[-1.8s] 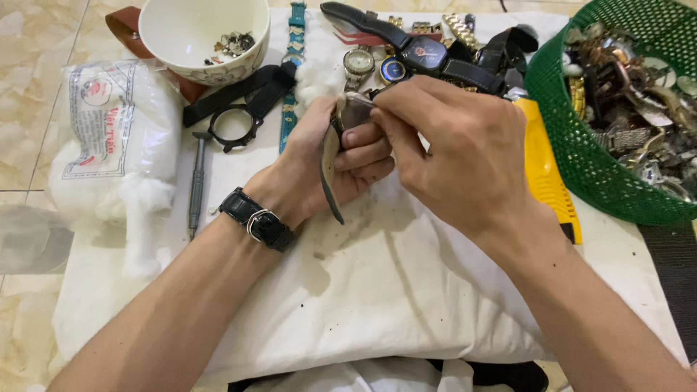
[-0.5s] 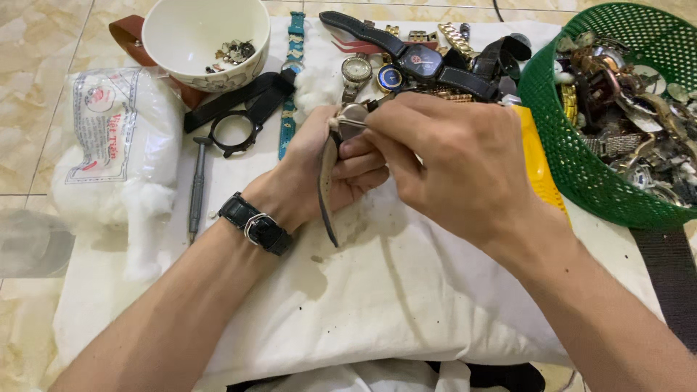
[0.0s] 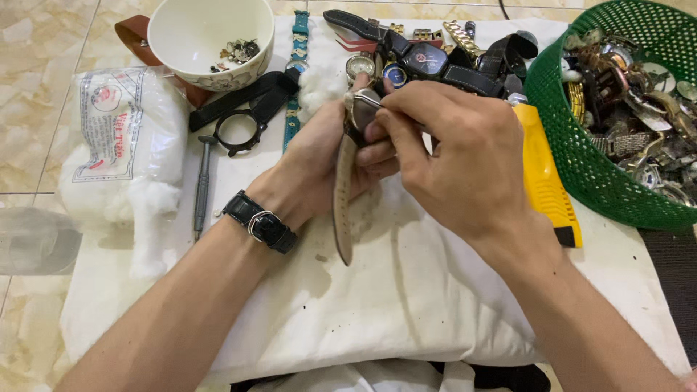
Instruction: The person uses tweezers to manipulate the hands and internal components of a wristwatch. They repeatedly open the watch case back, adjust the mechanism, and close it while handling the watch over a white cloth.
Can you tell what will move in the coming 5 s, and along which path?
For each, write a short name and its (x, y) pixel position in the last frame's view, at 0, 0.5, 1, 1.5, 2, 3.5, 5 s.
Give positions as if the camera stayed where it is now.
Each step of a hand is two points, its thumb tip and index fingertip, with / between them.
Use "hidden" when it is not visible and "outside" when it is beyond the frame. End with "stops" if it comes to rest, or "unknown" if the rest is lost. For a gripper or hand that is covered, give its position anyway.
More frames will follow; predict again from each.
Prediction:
gold wristwatch with black and tan leather strap: (363, 110) (389, 101) (369, 105) (374, 115) (376, 110) (367, 109) (363, 106)
metal tweezers with cotton wad tip: (375, 103) (404, 99) (399, 100) (393, 104) (407, 100) (410, 114) (393, 121)
left hand: (367, 67)/(371, 137) (374, 73)/(399, 100) (356, 67)/(390, 78) (363, 87)/(393, 75) (359, 74)/(398, 65) (361, 74)/(393, 83) (359, 67)/(396, 77)
right hand: (386, 108)/(384, 115) (413, 105)/(412, 101) (407, 106)/(403, 104) (397, 109)/(397, 112) (414, 101)/(405, 106) (418, 121)/(413, 115) (398, 127)/(398, 129)

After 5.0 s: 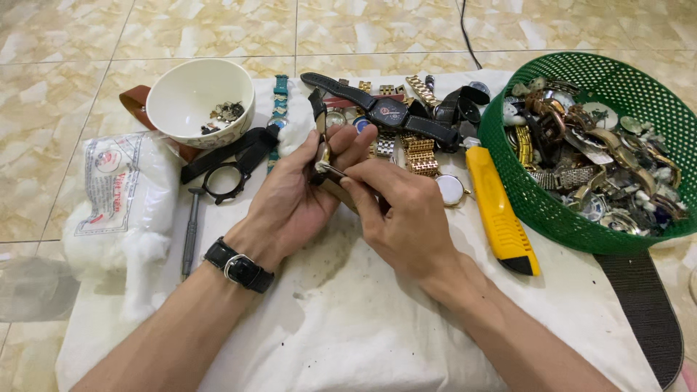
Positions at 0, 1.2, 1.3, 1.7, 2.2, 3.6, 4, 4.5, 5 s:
metal tweezers with cotton wad tip: (342, 174) (342, 172) (334, 180) (333, 180) (326, 184) (328, 186) (329, 183) (337, 175) (336, 180)
left hand: (318, 127)/(349, 134) (313, 130)/(327, 142) (315, 130)/(323, 142) (316, 130)/(320, 146) (317, 133)/(318, 145) (320, 134)/(319, 147) (325, 134)/(323, 144) (328, 131)/(327, 144) (331, 132)/(328, 147)
right hand: (347, 180)/(347, 181) (349, 179)/(350, 177) (344, 186)/(342, 185) (340, 186)/(340, 186) (331, 189)/(332, 193) (337, 191)/(339, 199) (335, 188)/(335, 193) (343, 181)/(344, 191) (343, 185)/(342, 193)

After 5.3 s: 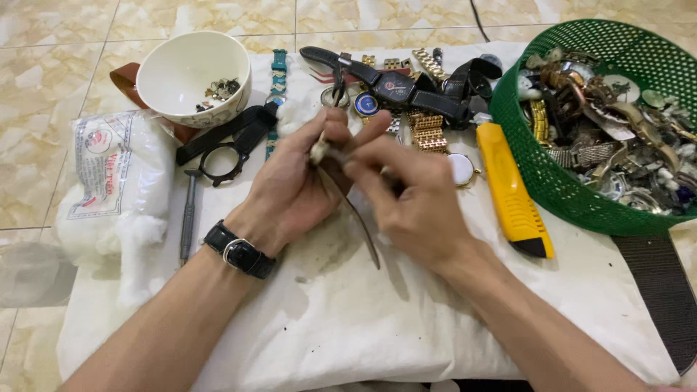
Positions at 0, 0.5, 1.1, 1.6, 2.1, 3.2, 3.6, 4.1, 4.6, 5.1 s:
gold wristwatch with black and tan leather strap: (320, 146) (315, 148) (318, 150) (323, 152) (322, 152) (331, 153) (316, 155) (312, 157) (312, 153) (330, 164)
metal tweezers with cotton wad tip: (342, 158) (347, 154) (343, 162) (349, 172) (346, 171) (379, 146) (352, 164) (334, 172) (352, 145) (378, 143)
left hand: (338, 109)/(336, 119) (325, 107)/(334, 136) (333, 117)/(334, 129) (336, 120)/(333, 141) (337, 123)/(371, 125) (341, 109)/(385, 122) (336, 110)/(334, 141) (344, 129)/(340, 147) (324, 107)/(345, 136) (353, 114)/(348, 138)
right hand: (350, 167)/(351, 174) (354, 162)/(347, 161) (355, 167)/(353, 169) (362, 170)/(357, 175) (357, 169)/(357, 178) (387, 150)/(388, 148) (362, 166)/(359, 165) (349, 174)/(341, 171) (367, 148)/(363, 151) (381, 146)/(380, 144)

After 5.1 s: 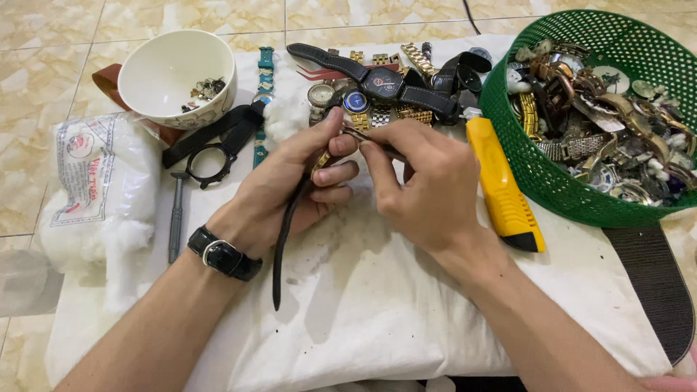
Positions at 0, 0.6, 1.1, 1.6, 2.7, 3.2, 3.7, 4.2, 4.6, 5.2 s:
gold wristwatch with black and tan leather strap: (318, 161) (311, 159) (314, 157) (312, 160) (323, 151) (292, 151) (306, 154) (307, 157) (309, 158) (304, 155)
metal tweezers with cotton wad tip: (366, 138) (362, 136) (353, 132) (357, 134) (352, 132) (339, 153) (318, 165) stops
left hand: (339, 109)/(335, 134) (322, 102)/(325, 111) (324, 98)/(346, 105) (339, 106)/(341, 121) (332, 93)/(339, 125) (306, 99)/(308, 128) (320, 115)/(321, 140) (318, 120)/(317, 141) (319, 117)/(320, 140) (319, 117)/(314, 142)
right hand: (369, 141)/(368, 139) (375, 125)/(374, 156) (367, 123)/(375, 149) (369, 120)/(382, 146) (356, 136)/(366, 148) (336, 161)/(349, 163) (314, 169)/(331, 173) (319, 172)/(332, 175) stops

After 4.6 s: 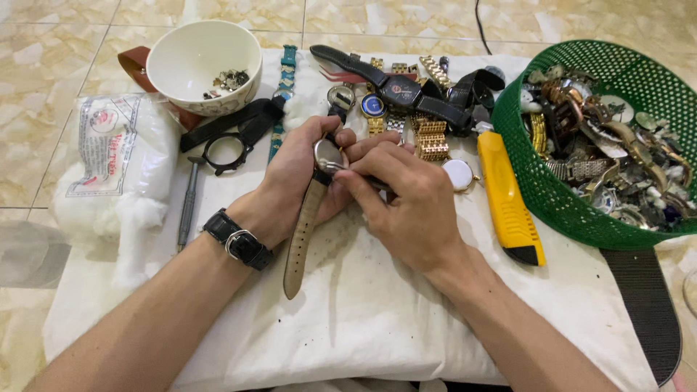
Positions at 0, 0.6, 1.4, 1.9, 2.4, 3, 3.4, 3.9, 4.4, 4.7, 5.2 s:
gold wristwatch with black and tan leather strap: (328, 156) (324, 152) (340, 155) (334, 154) (338, 151) (331, 151) (331, 151) (334, 153) (338, 158) (338, 157) (343, 161)
metal tweezers with cotton wad tip: (340, 168) (341, 166) (356, 160) (354, 166) (355, 156) (357, 150) (354, 164) (351, 170) (361, 149) stops
left hand: (341, 118)/(341, 140) (342, 117)/(336, 140) (332, 103)/(388, 122) (326, 104)/(367, 117) (333, 101)/(375, 112) (330, 105)/(378, 105) (337, 110)/(361, 105) (335, 108)/(376, 107) (344, 122)/(378, 118) (345, 119)/(375, 114) (332, 106)/(386, 116)
right hand: (342, 172)/(351, 178) (341, 169)/(351, 177) (355, 157)/(364, 168) (355, 168)/(364, 176) (358, 155)/(363, 164) (360, 151)/(368, 162) (351, 167)/(361, 172) (351, 170)/(361, 182) (356, 152)/(368, 149) (354, 150)/(365, 155) (358, 146)/(366, 153)

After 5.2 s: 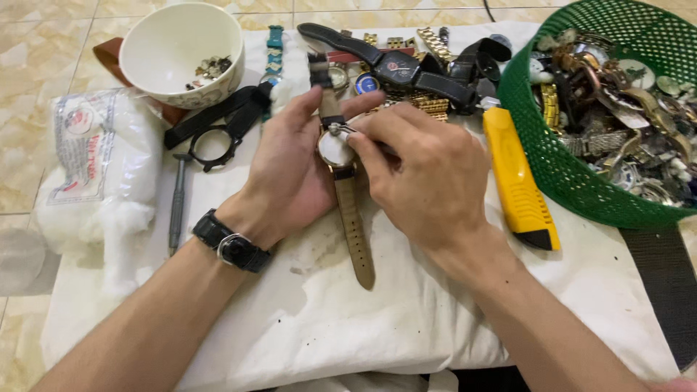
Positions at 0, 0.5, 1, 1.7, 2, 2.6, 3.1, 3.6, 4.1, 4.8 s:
gold wristwatch with black and tan leather strap: (337, 147) (360, 135) (357, 131) (356, 134) (356, 134) (358, 134) (358, 136) (357, 133) (350, 126) (334, 128)
metal tweezers with cotton wad tip: (350, 130) (385, 120) (386, 121) (382, 124) (382, 127) (384, 124) (381, 126) (392, 124) (399, 121) (368, 127)
left hand: (321, 87)/(381, 96) (383, 142)/(392, 137) (378, 132)/(391, 123) (382, 134)/(396, 125) (380, 137)/(397, 126) (382, 138)/(390, 135) (384, 141)/(382, 143) (375, 144)/(389, 120) (369, 126)/(394, 116) (334, 90)/(333, 129)
right hand: (351, 130)/(359, 138) (379, 116)/(392, 130) (385, 117)/(399, 135) (379, 117)/(393, 135) (376, 120)/(388, 137) (382, 116)/(395, 135) (380, 118)/(397, 138) (391, 117)/(411, 138) (399, 113)/(404, 132) (365, 125)/(386, 145)

